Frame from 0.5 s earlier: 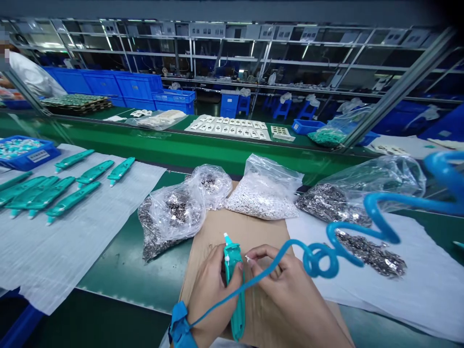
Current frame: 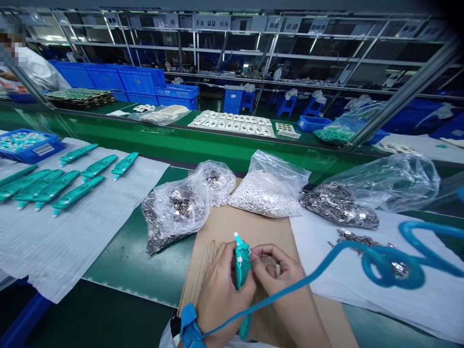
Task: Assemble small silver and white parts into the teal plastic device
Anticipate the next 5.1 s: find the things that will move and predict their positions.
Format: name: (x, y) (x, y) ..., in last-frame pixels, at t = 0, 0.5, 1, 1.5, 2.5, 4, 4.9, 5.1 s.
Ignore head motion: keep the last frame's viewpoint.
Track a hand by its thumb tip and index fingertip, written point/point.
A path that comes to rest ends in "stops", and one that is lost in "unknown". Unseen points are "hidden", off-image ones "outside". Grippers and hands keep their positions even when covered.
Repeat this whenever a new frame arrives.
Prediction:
teal plastic device shell: (243, 280) (242, 276) (243, 274) (241, 271) (243, 270) (245, 274) (246, 272) (242, 273)
small wooden stick tool: (278, 270) (278, 272) (275, 270) (279, 272) (278, 276) (280, 282) stops
left hand: (247, 259)/(251, 255) (249, 267)/(250, 252) (249, 269)/(248, 247) (246, 261)/(243, 236) (247, 264)/(242, 237) (248, 269)/(250, 251) (248, 278)/(253, 254) (249, 268)/(254, 262)
right hand: (250, 254)/(251, 258) (248, 255)/(249, 268) (249, 251)/(250, 262) (250, 253)/(249, 265) (251, 251)/(250, 265) (252, 258)/(253, 275) (250, 265)/(260, 281) (250, 261)/(253, 274)

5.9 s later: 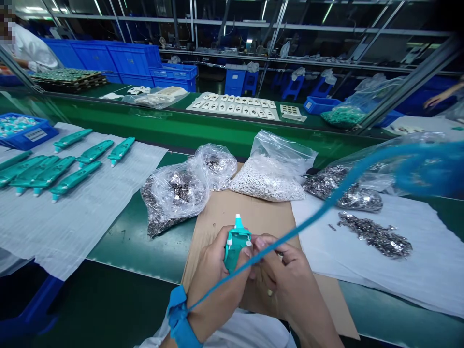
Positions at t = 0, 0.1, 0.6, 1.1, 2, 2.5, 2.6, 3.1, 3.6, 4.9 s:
teal plastic device shell: (236, 259) (233, 271) (238, 279) (240, 266) (248, 246) (247, 250) (247, 250) (231, 248) (225, 251) (234, 251)
left hand: (249, 243)/(250, 244) (246, 242)/(248, 240) (248, 240)/(249, 245) (249, 240)/(253, 244) (251, 245)/(240, 215) (246, 245)/(233, 221) (245, 244)/(233, 220) (228, 244)/(220, 220) (220, 246)/(213, 221) (224, 251)/(233, 247)
right hand: (253, 236)/(246, 249) (255, 240)/(244, 247) (252, 243)/(250, 262) (250, 239)/(245, 259) (260, 231)/(256, 241) (333, 225)/(330, 222) (335, 227)/(333, 226) (200, 189)/(197, 192) (176, 193)/(181, 192) (241, 247)/(232, 257)

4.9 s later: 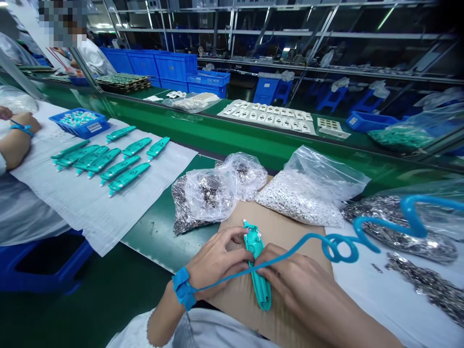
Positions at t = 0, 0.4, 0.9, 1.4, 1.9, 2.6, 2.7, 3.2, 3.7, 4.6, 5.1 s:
small silver metal contact: hidden hidden hidden hidden hidden (268, 259) (261, 265) (258, 265) hidden hidden hidden
right hand: (267, 264)/(255, 272) (265, 266)/(258, 276) (261, 272)/(257, 272) unknown

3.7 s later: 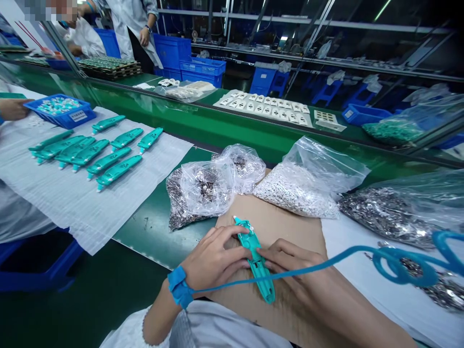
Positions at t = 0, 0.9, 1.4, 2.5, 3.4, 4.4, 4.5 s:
right hand: (278, 267)/(255, 259) (377, 260)/(377, 260) (287, 284)/(282, 294) (285, 296)/(279, 299) (287, 303)/(274, 310) (280, 302)/(277, 316) (278, 303)/(277, 316)

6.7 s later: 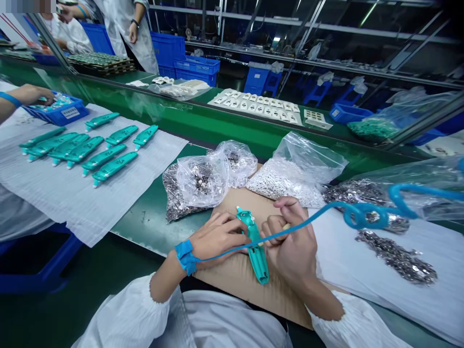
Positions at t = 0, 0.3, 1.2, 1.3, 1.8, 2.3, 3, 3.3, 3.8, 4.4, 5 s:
teal plastic device shell: (254, 246) (253, 247) (251, 245) (253, 245) (255, 246) (256, 246) (256, 248) (254, 248) (255, 248) (256, 249) (449, 296)
small wooden stick tool: (279, 232) (270, 235) (320, 266) (320, 275) (299, 280) (296, 280) (287, 287) hidden hidden hidden outside
left hand: (249, 253)/(251, 246) (249, 252)/(248, 245) (254, 270)/(255, 245) (260, 284)/(254, 246) stops
right hand: (281, 206)/(280, 210) (267, 212)/(266, 215) (355, 241)/(325, 239) (361, 250)/(332, 252) (325, 257)/(302, 282) (329, 264)/(302, 289) (332, 271)/(312, 294) (319, 260)/(301, 288) (306, 262)/(289, 288) (275, 267)/(272, 285) outside

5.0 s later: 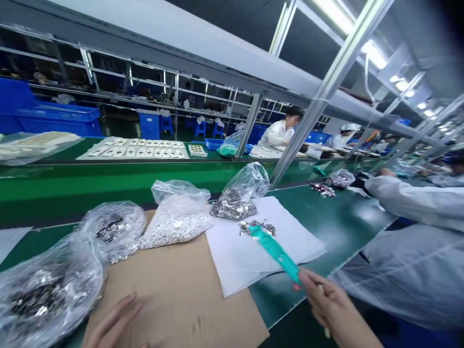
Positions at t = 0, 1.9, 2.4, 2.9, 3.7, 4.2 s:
small wooden stick tool: (323, 309) hidden hidden hidden (197, 314) (191, 317)
right hand: (295, 271)/(295, 281) (166, 211)/(168, 208) (174, 209)/(177, 206) unknown

